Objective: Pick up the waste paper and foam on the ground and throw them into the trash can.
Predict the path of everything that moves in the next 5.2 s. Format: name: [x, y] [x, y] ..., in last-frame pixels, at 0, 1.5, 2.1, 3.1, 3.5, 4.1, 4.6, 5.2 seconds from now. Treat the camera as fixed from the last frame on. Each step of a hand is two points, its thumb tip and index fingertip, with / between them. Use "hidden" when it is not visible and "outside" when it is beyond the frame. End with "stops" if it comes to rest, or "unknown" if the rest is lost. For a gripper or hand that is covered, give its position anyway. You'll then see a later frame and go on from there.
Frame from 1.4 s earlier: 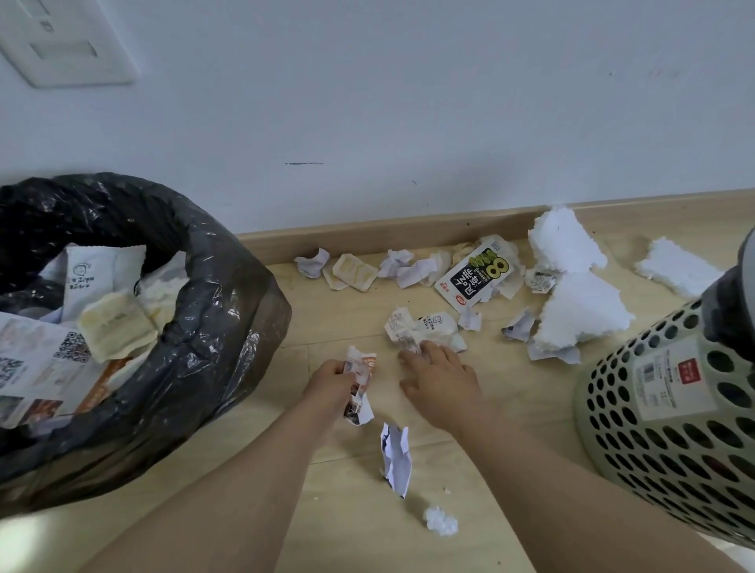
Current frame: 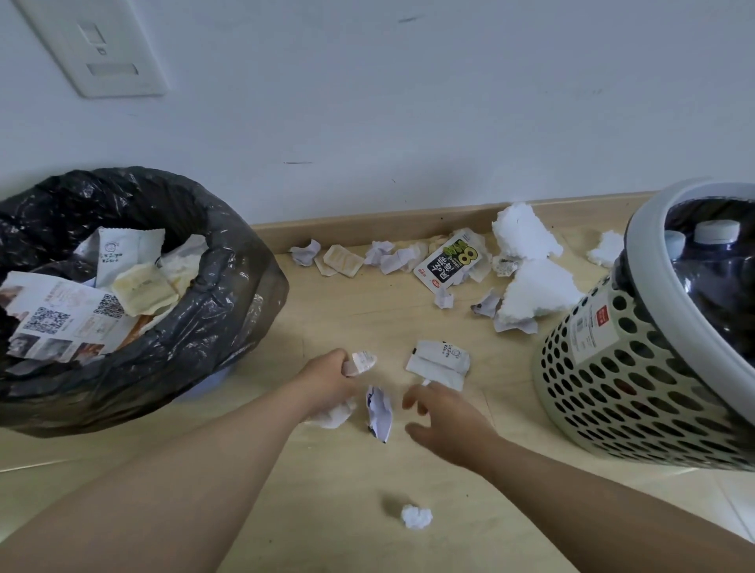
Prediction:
crumpled red-printed paper: [352, 376] hidden [360, 375] [90, 196] [40, 225] [44, 275] [44, 275] hidden
folded white paper scrap with dark edge: [379, 413] [388, 420] [376, 347] [137, 183] [73, 213] hidden hidden hidden
small white paper ball: [415, 516] [432, 422] [390, 377] [211, 211] [197, 251] hidden hidden hidden
pale green perforated basket with bottles: [661, 331] [661, 331] [661, 331] [661, 331] [661, 331] [661, 331] [724, 329] outside
left hand: [350, 380]/[346, 375] [382, 435]/[387, 403] [373, 356]/[371, 355] [149, 210]/[121, 191] [97, 238]/[92, 236] [173, 186]/[186, 173] [446, 281]/[458, 277] [528, 312]/[535, 315]
right hand: [408, 417]/[400, 398] [452, 432]/[435, 412] [385, 357]/[388, 360] [175, 207]/[165, 205] [165, 245]/[175, 226] [273, 218]/[260, 197] [530, 324]/[550, 321] [612, 338]/[637, 327]

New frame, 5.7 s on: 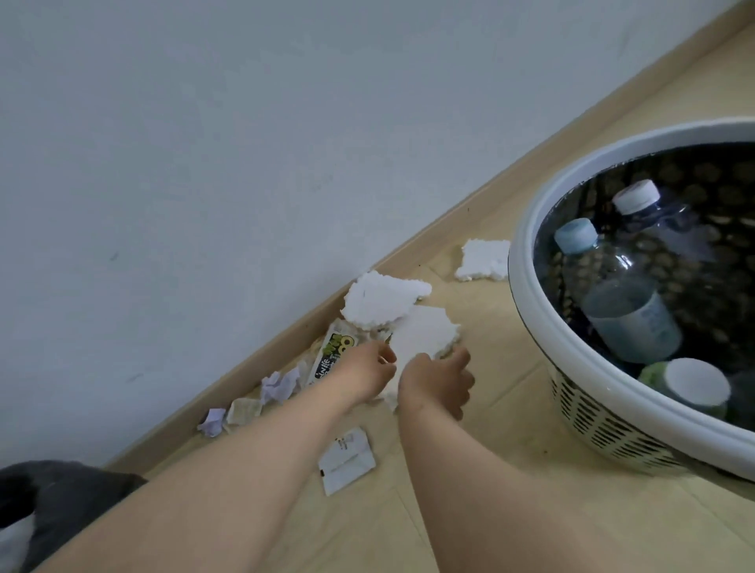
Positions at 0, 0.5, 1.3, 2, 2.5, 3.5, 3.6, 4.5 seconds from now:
white foam piece with narrow tip: [381, 299] [381, 299] [381, 299] [381, 299] [381, 299] [404, 366] [416, 375] [391, 389]
large triangular white foam piece: [421, 337] [421, 337] [421, 337] [421, 337] [385, 429] [308, 557] stops
rectangular white foam piece: [484, 260] [484, 260] [484, 260] [492, 254] [440, 347] [368, 433] [359, 440] [315, 429]
left hand: [392, 360]/[394, 355] [335, 374]/[346, 370] [311, 383]/[317, 377] [390, 412]/[347, 361] [355, 417]/[351, 375] [338, 440]/[343, 416] [327, 442]/[331, 420] [293, 409]/[285, 410]
right hand: [434, 360]/[459, 346] [407, 367]/[426, 357] [390, 342]/[401, 324] [456, 283]/[471, 265] [396, 362]/[404, 350] [380, 402]/[382, 384] [388, 400]/[395, 393] [412, 390]/[420, 355]

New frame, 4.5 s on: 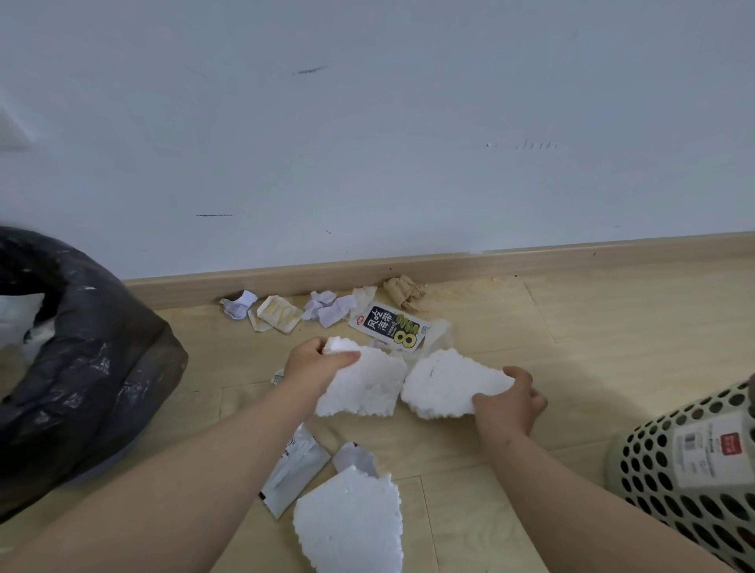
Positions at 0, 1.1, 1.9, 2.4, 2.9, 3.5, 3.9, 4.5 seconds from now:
white snack packet with cartoon faces: [293, 470] [293, 470] [293, 470] [293, 470] [293, 470] [293, 470] [316, 430] [364, 351]
white foam piece with narrow tip: [451, 383] [276, 262] [33, 307] outside outside stops
rectangular white foam piece: [361, 380] [248, 296] [0, 371] outside outside outside outside hidden
crumpled wrapper with barcode: [449, 326] [449, 326] [449, 326] [449, 326] [362, 359] [254, 400] [292, 400] [318, 446]
left hand: [358, 351]/[346, 347] [224, 257]/[194, 223] outside [1, 285]/[3, 250] [295, 389]/[313, 351] [249, 408]/[252, 370] [279, 403]/[285, 376] [361, 360]/[354, 360]
right hand: [485, 400]/[503, 369] [288, 253]/[309, 216] [176, 331]/[188, 311] [252, 356]/[260, 342] [366, 372]/[369, 360] [288, 484]/[261, 433] [321, 432]/[320, 400] [371, 351]/[362, 361]

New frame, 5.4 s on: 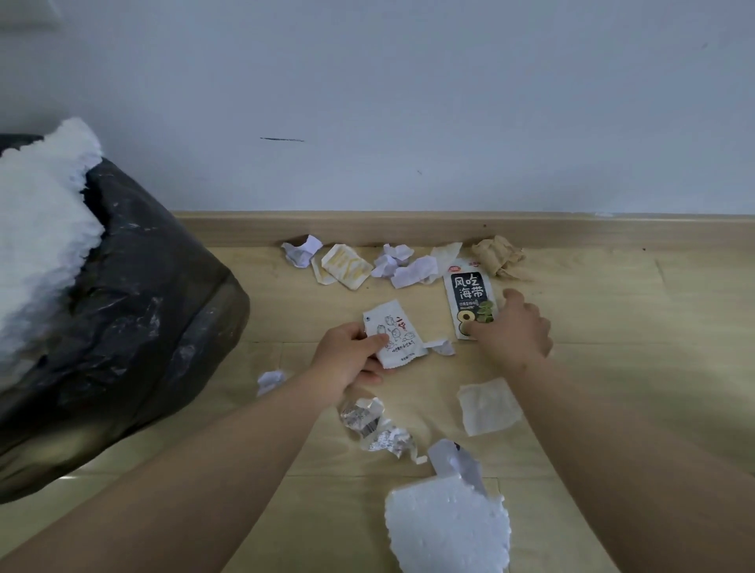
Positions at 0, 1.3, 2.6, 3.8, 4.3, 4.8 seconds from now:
white snack packet with cartoon faces: [393, 333] [130, 154] [50, 268] stops
black and green snack packet: [471, 301] [125, 101] [7, 203] stops
yellowish translucent wrappers: [343, 266] [343, 266] [343, 266] [369, 379] [373, 388] [270, 261]
left hand: [388, 335]/[386, 338] [77, 145]/[54, 114] [321, 356]/[333, 308] [345, 345]/[364, 317] [365, 376]/[352, 380] [234, 264]/[205, 279]
right hand: [469, 320]/[505, 294] [345, 291]/[336, 297] [421, 365]/[416, 350] [369, 403]/[365, 363] [394, 396]/[398, 395] [254, 277]/[245, 266]

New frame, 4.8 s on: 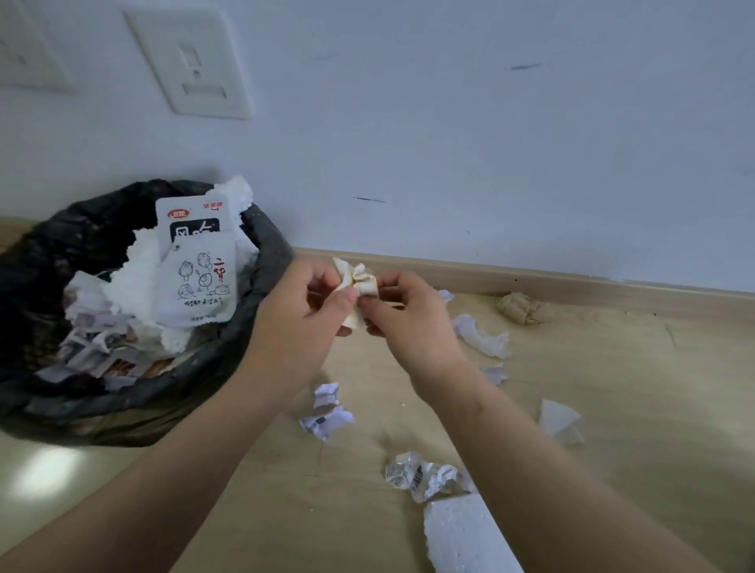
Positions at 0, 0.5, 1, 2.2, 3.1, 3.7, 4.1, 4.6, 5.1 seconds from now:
yellowish translucent wrappers: [355, 287] [193, 301] hidden [169, 324] stops
crumpled white paper with brown patch: [357, 286] [357, 286] [357, 286] [357, 286] [357, 286] [357, 286] [357, 286] [367, 295] [387, 359]
crumpled white paper scrap: [444, 295] [444, 295] [444, 295] [444, 295] [436, 309] [448, 353] [449, 362] [438, 347] [422, 373]
folded white paper scrap: [464, 324] [464, 324] [464, 324] [464, 324] [464, 324] [464, 324] [464, 324] [457, 316] [424, 357]
crumpled white paper with dark print: [327, 412] [327, 412] [327, 412] hidden hidden [418, 373] [385, 326] hidden hidden
left hand: [351, 283]/[340, 289] [149, 289]/[146, 261] [221, 271]/[230, 258] [367, 397]/[377, 396] [426, 323]/[421, 324] [436, 390]/[432, 384] [384, 329]/[391, 326] [358, 306]/[371, 272] [392, 353]/[385, 352]
right hand: [357, 294]/[358, 285] [220, 315]/[218, 310] [339, 306]/[336, 289] [481, 393]/[481, 358] [466, 402]/[474, 402] [439, 348]/[436, 365] [451, 361]/[458, 364] [439, 340]/[447, 304] [423, 376]/[417, 357]

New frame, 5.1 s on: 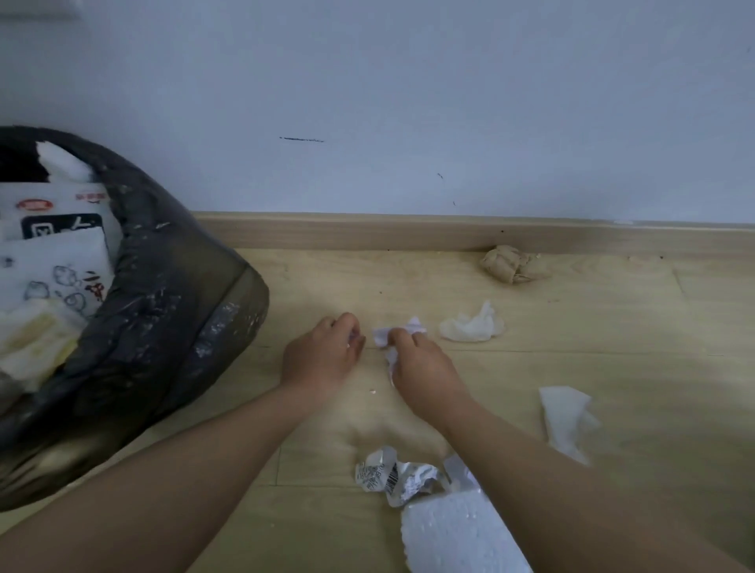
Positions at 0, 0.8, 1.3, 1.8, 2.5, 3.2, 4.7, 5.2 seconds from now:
large triangular white foam piece: [460, 535] [460, 535] [460, 535] hidden hidden hidden [444, 503] [436, 509]
crumpled white paper with brown patch: [355, 338] [337, 396] [308, 381] outside outside outside stops
crumpled white paper scrap: [393, 358] [421, 405] [392, 372] [59, 308] [56, 229] [51, 232] [49, 292] [49, 292]
folded white paper scrap: [399, 332] [445, 372] [404, 348] [77, 264] [70, 222] [77, 215] [80, 248] [80, 248]
crumpled wrapper with barcode: [395, 476] [395, 476] [395, 476] hidden hidden hidden [373, 408] [300, 469]
left hand: [360, 331]/[353, 330] [348, 392]/[338, 396] [309, 354]/[303, 383] outside outside outside [380, 396]/[381, 355] [406, 514]/[417, 422]
right hand: [398, 356]/[391, 332] [431, 405]/[413, 384] [391, 348]/[393, 352] [56, 278]/[1, 299] outside/[12, 273] outside [473, 461]/[491, 450] [430, 482]/[467, 433]

